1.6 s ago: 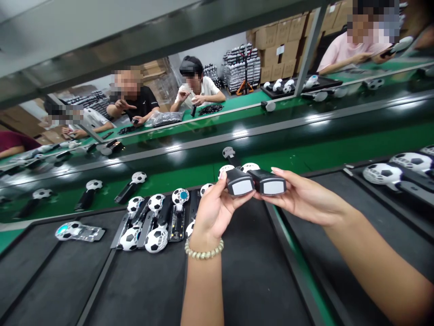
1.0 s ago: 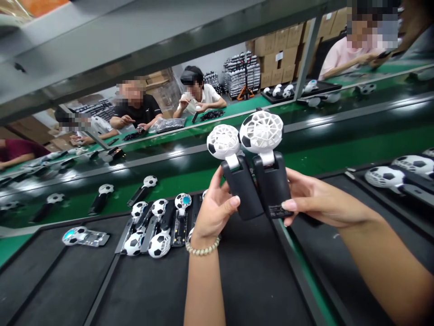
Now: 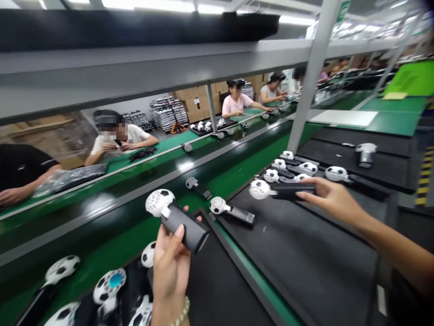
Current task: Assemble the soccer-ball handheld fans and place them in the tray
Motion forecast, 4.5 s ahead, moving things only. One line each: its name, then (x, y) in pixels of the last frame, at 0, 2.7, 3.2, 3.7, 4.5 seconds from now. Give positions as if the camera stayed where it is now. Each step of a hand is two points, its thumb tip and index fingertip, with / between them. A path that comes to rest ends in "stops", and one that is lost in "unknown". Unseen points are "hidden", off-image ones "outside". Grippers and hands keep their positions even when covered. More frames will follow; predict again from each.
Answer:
soccer-ball handheld fan: (232, 213) (232, 213) (233, 215) (226, 194) (217, 225)
soccer-ball handheld fan: (199, 188) (196, 183) outside (89, 318) (186, 232)
right hand: (299, 194)/(298, 184) (215, 178)/(219, 185) (223, 218)/(224, 210) (219, 192)/(216, 195) (208, 216)/(201, 218)

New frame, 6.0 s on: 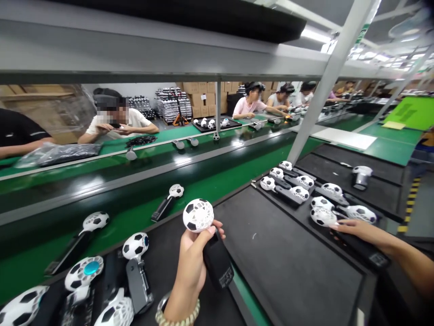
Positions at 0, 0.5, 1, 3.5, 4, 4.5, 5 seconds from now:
soccer-ball handheld fan: (167, 202) (167, 202) (167, 202) hidden (101, 264) (113, 257) (158, 230)
soccer-ball handheld fan: (79, 241) (79, 241) (79, 241) (79, 241) (146, 210) (185, 192) (189, 211)
left hand: (217, 226)/(216, 222) (218, 226)/(215, 221) (215, 225)/(212, 222) (138, 231)/(142, 225) (90, 243)/(98, 246) (110, 238)/(115, 239) (143, 224)/(149, 224)

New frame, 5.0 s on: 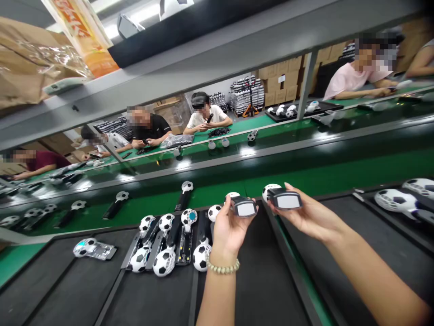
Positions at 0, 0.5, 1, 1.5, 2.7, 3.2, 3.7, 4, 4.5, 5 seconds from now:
soccer-ball handheld fan: (240, 205) (246, 206) (247, 207) (249, 217) (252, 221) (255, 223) (254, 222) (258, 218) (260, 209) (262, 208)
soccer-ball handheld fan: (281, 197) (277, 203) (277, 203) (335, 190) hidden (348, 220) (348, 224) (359, 214) (364, 210) (364, 209)
left hand: (229, 196)/(234, 197) (233, 198)/(243, 196) (238, 198)/(248, 197) (247, 201)/(251, 199) (246, 202)/(258, 204) (246, 203)/(259, 205) (247, 202)/(259, 204) (243, 198)/(262, 199) (247, 198)/(264, 196) (249, 198)/(266, 194)
right hand: (283, 186)/(273, 188) (278, 191)/(264, 193) (275, 193)/(265, 196) (313, 188)/(336, 160) unknown

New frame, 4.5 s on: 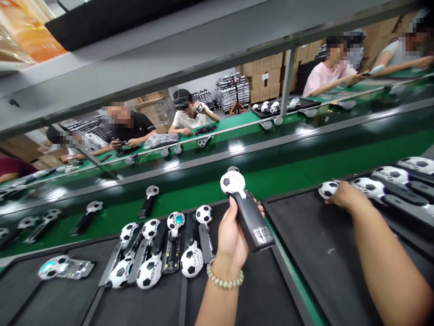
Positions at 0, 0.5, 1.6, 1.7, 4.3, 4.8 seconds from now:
soccer-ball handheld fan: (245, 209) (249, 207) (264, 212) (266, 213) hidden hidden
soccer-ball handheld fan: (342, 199) (342, 199) (346, 191) (346, 191) hidden hidden
soccer-ball handheld fan: (233, 170) (233, 170) (233, 170) (233, 170) (158, 220) (200, 212)
soccer-ball handheld fan: (148, 201) (148, 201) (148, 201) (148, 201) hidden (264, 183)
left hand: (233, 198)/(250, 195) (234, 198)/(252, 192) (267, 207)/(264, 200) (270, 210)/(266, 202) (158, 209)/(163, 210) (194, 200)/(212, 192)
right hand: (326, 198)/(336, 188) (328, 199)/(330, 182) (317, 179)/(330, 171) (311, 178)/(320, 170) unknown

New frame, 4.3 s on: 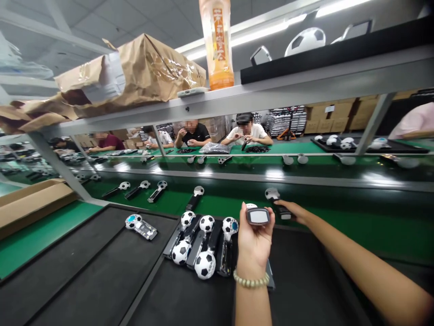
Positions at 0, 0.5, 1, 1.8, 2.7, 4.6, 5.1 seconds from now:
soccer-ball handheld fan: (256, 215) (302, 225) (319, 225) (329, 234) (352, 238) outside outside
soccer-ball handheld fan: hidden outside (382, 225) (421, 228) outside outside outside
left hand: (243, 205)/(254, 207) (292, 210)/(312, 210) (306, 213)/(331, 216) (310, 215)/(347, 216) (354, 236)/(366, 225) outside outside

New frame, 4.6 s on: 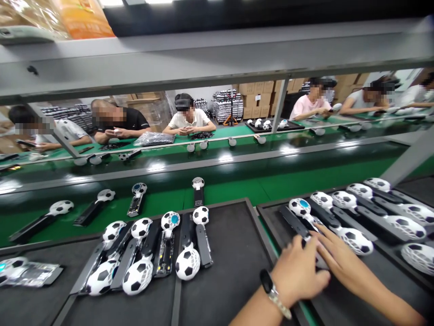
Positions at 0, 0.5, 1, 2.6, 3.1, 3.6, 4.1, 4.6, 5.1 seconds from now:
soccer-ball handheld fan: (302, 237) (307, 237) (312, 236) (320, 237) (320, 237) (320, 237) hidden hidden hidden
soccer-ball handheld fan: (312, 224) (314, 226) (319, 224) hidden hidden hidden (357, 206) hidden hidden
soccer-ball handheld fan: (198, 191) (198, 191) (198, 191) (227, 185) (195, 189) (211, 184) (267, 189) (279, 194) (271, 198)
soccer-ball handheld fan: (136, 200) (136, 200) (136, 200) (136, 200) (221, 177) (309, 148) (302, 162) (277, 174) (269, 181)
left hand: (334, 282)/(317, 237) (331, 277)/(322, 244) (336, 273)/(328, 240) (240, 189)/(232, 186) (206, 188)/(199, 186) (228, 170)/(228, 175) (298, 204)/(280, 188) (254, 186)/(249, 183) (251, 188)/(257, 191)
right hand: (317, 243)/(310, 231) (334, 250)/(329, 236) (337, 245)/(330, 229) unknown

